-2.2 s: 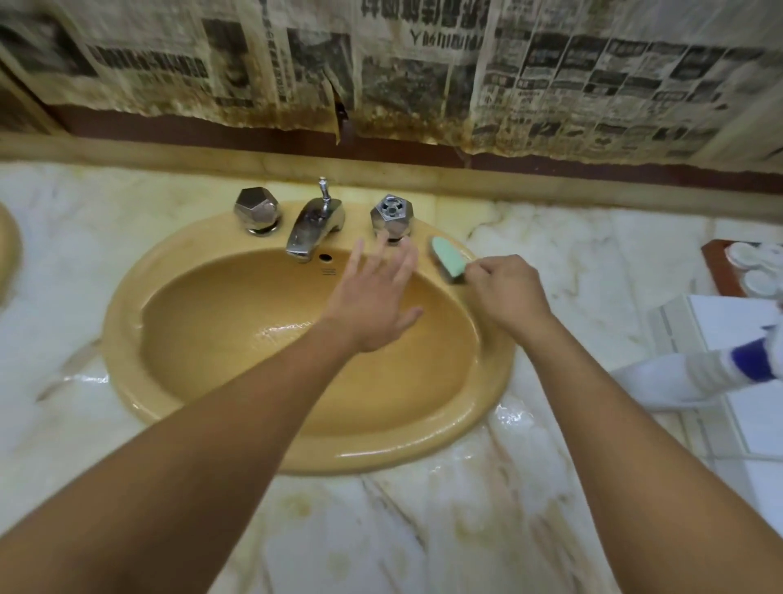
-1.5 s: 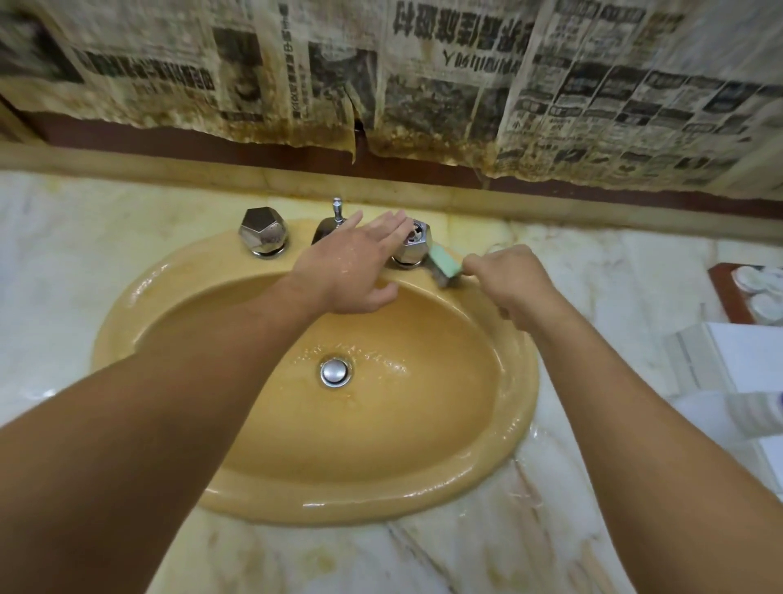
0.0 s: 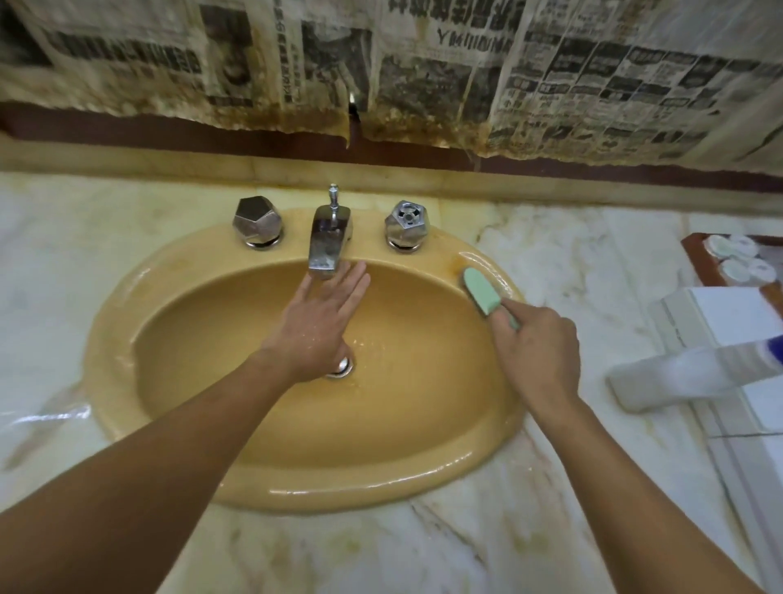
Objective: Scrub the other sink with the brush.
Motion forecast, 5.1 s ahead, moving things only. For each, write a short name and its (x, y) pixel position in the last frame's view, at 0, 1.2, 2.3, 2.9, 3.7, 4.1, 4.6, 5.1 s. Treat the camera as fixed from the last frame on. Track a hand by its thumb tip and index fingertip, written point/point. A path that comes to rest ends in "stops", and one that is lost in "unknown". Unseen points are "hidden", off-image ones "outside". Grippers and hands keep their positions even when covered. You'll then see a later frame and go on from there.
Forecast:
green scrub brush: (486, 295) (272, 273) (265, 225) (258, 218) (318, 238) (319, 203) (354, 240) (360, 249)
left hand: (347, 335)/(364, 270) (239, 280)/(221, 226) (237, 273)/(225, 217) (241, 272)/(227, 217) (250, 273)/(233, 219) (212, 280)/(204, 240) (222, 282)/(213, 234) (229, 283)/(216, 235)
right hand: (506, 305)/(497, 315) (285, 292)/(284, 277) (270, 241)/(266, 247) (250, 247)/(277, 217) (333, 213)/(330, 223) (334, 195)/(335, 207) (370, 250)/(370, 255) (365, 264)/(370, 274)

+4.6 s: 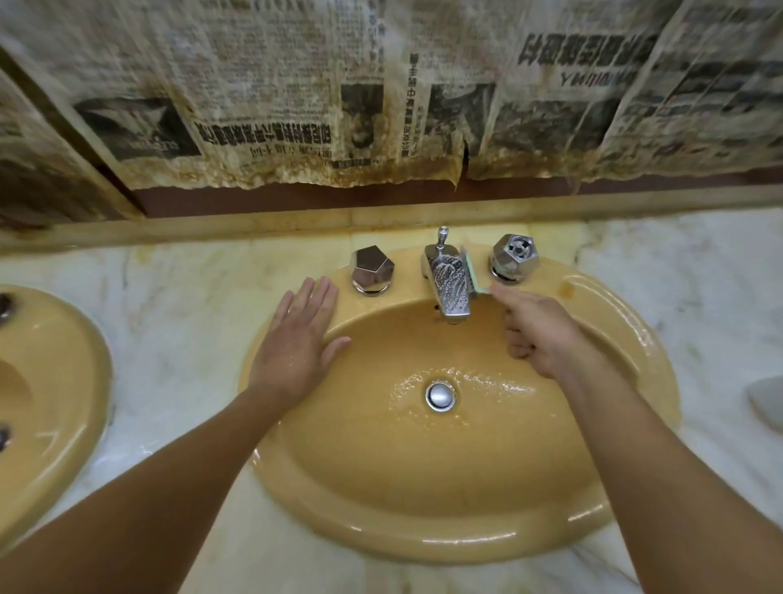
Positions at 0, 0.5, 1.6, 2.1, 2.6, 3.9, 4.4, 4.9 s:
green scrub brush: (471, 279) (482, 289) (478, 276) (410, 299) hidden (357, 291) (317, 263) (351, 235)
left hand: (345, 331)/(329, 285) (350, 331)/(331, 285) (353, 328)/(332, 277) (353, 327)/(333, 275) (352, 324)/(330, 272) (331, 337)/(314, 292) (334, 331)/(312, 284) (337, 327)/(316, 282)
right hand: (491, 288)/(487, 292) (491, 304)/(493, 312) (498, 289)/(493, 292) (406, 265)/(401, 256) (407, 224)/(411, 232) (358, 319)/(371, 294) (336, 241)/(342, 233) (347, 215)/(364, 213)

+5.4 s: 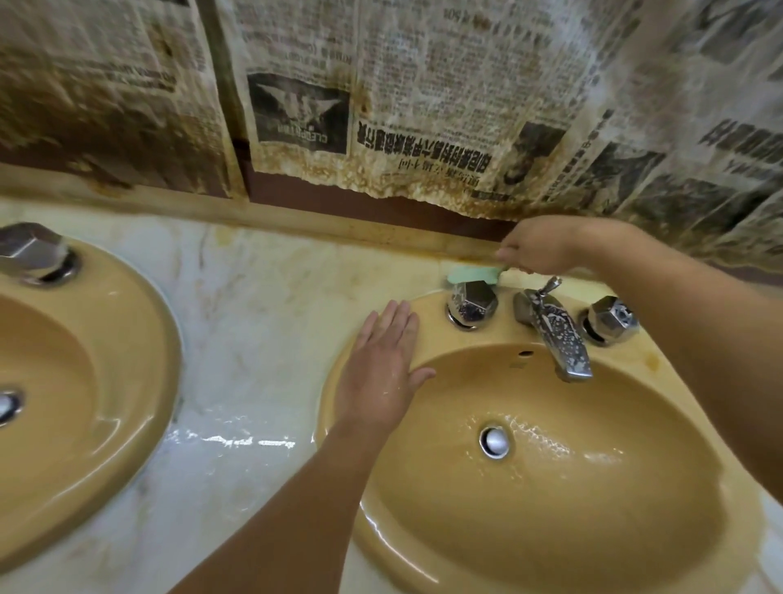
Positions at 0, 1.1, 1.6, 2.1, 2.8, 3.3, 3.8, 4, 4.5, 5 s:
green scrub brush: (477, 273) (519, 281) (498, 278) (565, 294) (573, 293) (637, 317) (679, 377) (676, 357) (648, 370) (656, 367)
left hand: (438, 360)/(414, 302) (473, 354)/(441, 289) (481, 355)/(445, 285) (432, 364)/(408, 318) (437, 365)/(424, 321) (440, 361)/(431, 318) (410, 392)/(413, 342) (402, 387)/(409, 340) (401, 385)/(404, 330) (413, 433)/(406, 356)
right hand: (493, 247)/(504, 265) (544, 260)/(558, 277) (528, 285)/(520, 287) (599, 295)/(589, 282) (598, 276)/(598, 296) (669, 306)/(660, 318) (733, 372)/(723, 391) (724, 360)/(715, 369) (687, 386)/(674, 397) (692, 377)/(681, 390)

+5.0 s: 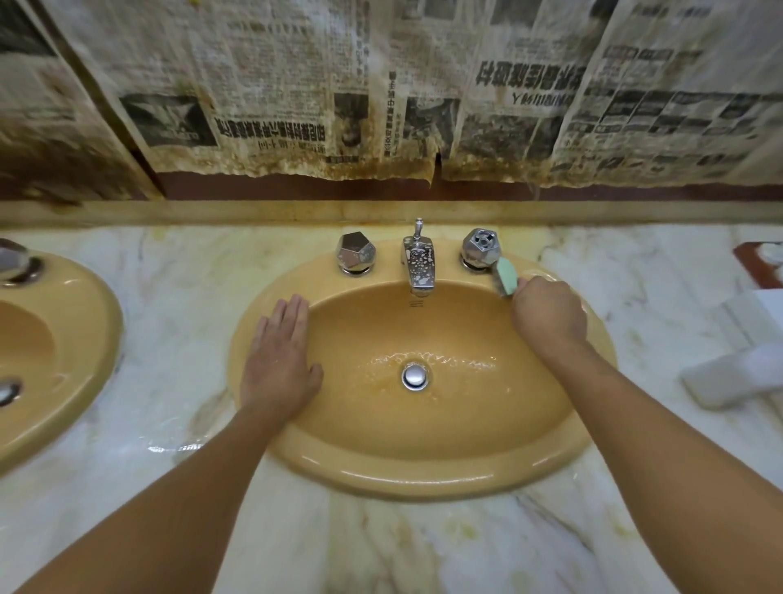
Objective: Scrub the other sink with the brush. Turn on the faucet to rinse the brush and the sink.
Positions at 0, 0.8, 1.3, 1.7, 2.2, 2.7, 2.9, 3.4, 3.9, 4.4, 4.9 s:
green scrub brush: (507, 278) (442, 318) (441, 327) (439, 337) (440, 344) (439, 332) (435, 326) (431, 326) (427, 329) (430, 316) (421, 314)
left hand: (315, 364)/(298, 300) (366, 312)/(357, 299) (435, 306)/(437, 314) (428, 315)/(430, 322) (430, 320)/(432, 326) (425, 308)/(430, 316) (417, 312)/(428, 313) (422, 314)/(427, 320) (412, 303)/(411, 306) (427, 310)/(430, 316) (406, 308)/(412, 312)
right hand: (529, 278)/(534, 294) (459, 322)/(452, 346) (446, 320)/(447, 354) (461, 246)/(490, 229) (471, 248)/(487, 234) (488, 241)/(482, 236) (493, 244)/(471, 236) (452, 322)/(453, 341) (451, 326)/(448, 350) (429, 305)/(430, 339) (404, 319)/(409, 335)

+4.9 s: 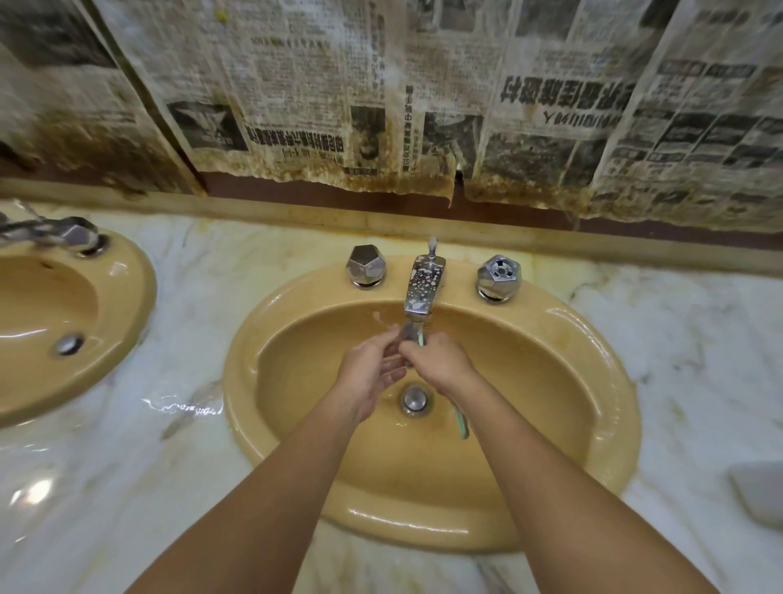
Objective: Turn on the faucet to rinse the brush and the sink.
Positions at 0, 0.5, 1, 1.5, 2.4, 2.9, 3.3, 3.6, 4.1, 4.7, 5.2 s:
green scrub brush: (420, 338) (423, 354) (421, 346) (430, 346) (431, 338) (428, 352) (643, 368) (665, 396) (641, 394) stops
left hand: (403, 330)/(411, 335) (409, 324)/(411, 322) (413, 338)/(411, 330) (421, 331)/(423, 322) (422, 324)/(430, 324) (382, 359)/(390, 367) (429, 344)/(429, 328) (435, 355)/(440, 344) (345, 435)/(353, 396) (388, 371)/(412, 343) (350, 390)/(381, 354)
right hand: (399, 341)/(404, 358) (417, 358)/(419, 359) (423, 352)/(416, 367) (432, 355)/(430, 375) (428, 348)/(416, 361) (415, 357)/(430, 384) (627, 407)/(650, 404) (651, 450)/(695, 414) (396, 365)/(384, 375) (435, 339)/(415, 336) (411, 325)/(381, 333)

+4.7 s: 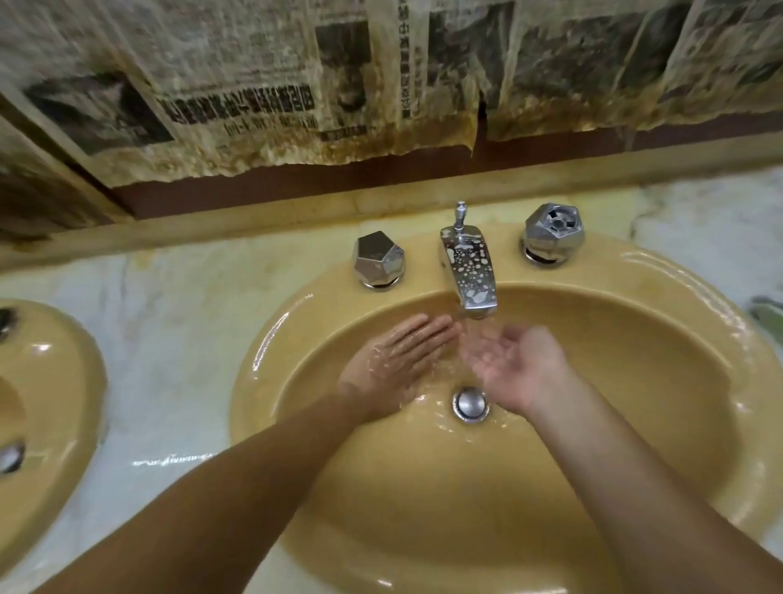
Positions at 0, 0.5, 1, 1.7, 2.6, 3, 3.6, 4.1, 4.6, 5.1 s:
left hand: (435, 381)/(456, 339) (396, 418)/(419, 362) (384, 434)/(382, 366) (421, 462)/(390, 402) (376, 432)/(380, 373) (396, 396)/(417, 350) (426, 462)/(423, 406) (456, 337)/(476, 358) (432, 403)/(423, 406) (448, 346)/(463, 365)
right hand: (489, 329)/(459, 331) (460, 322)/(421, 341) (438, 339)/(407, 364) (439, 327)/(416, 350) (452, 321)/(419, 341) (476, 313)/(437, 319) (441, 378)/(416, 397) (547, 492)/(554, 445) (524, 521)/(541, 476) (568, 506)/(581, 463)

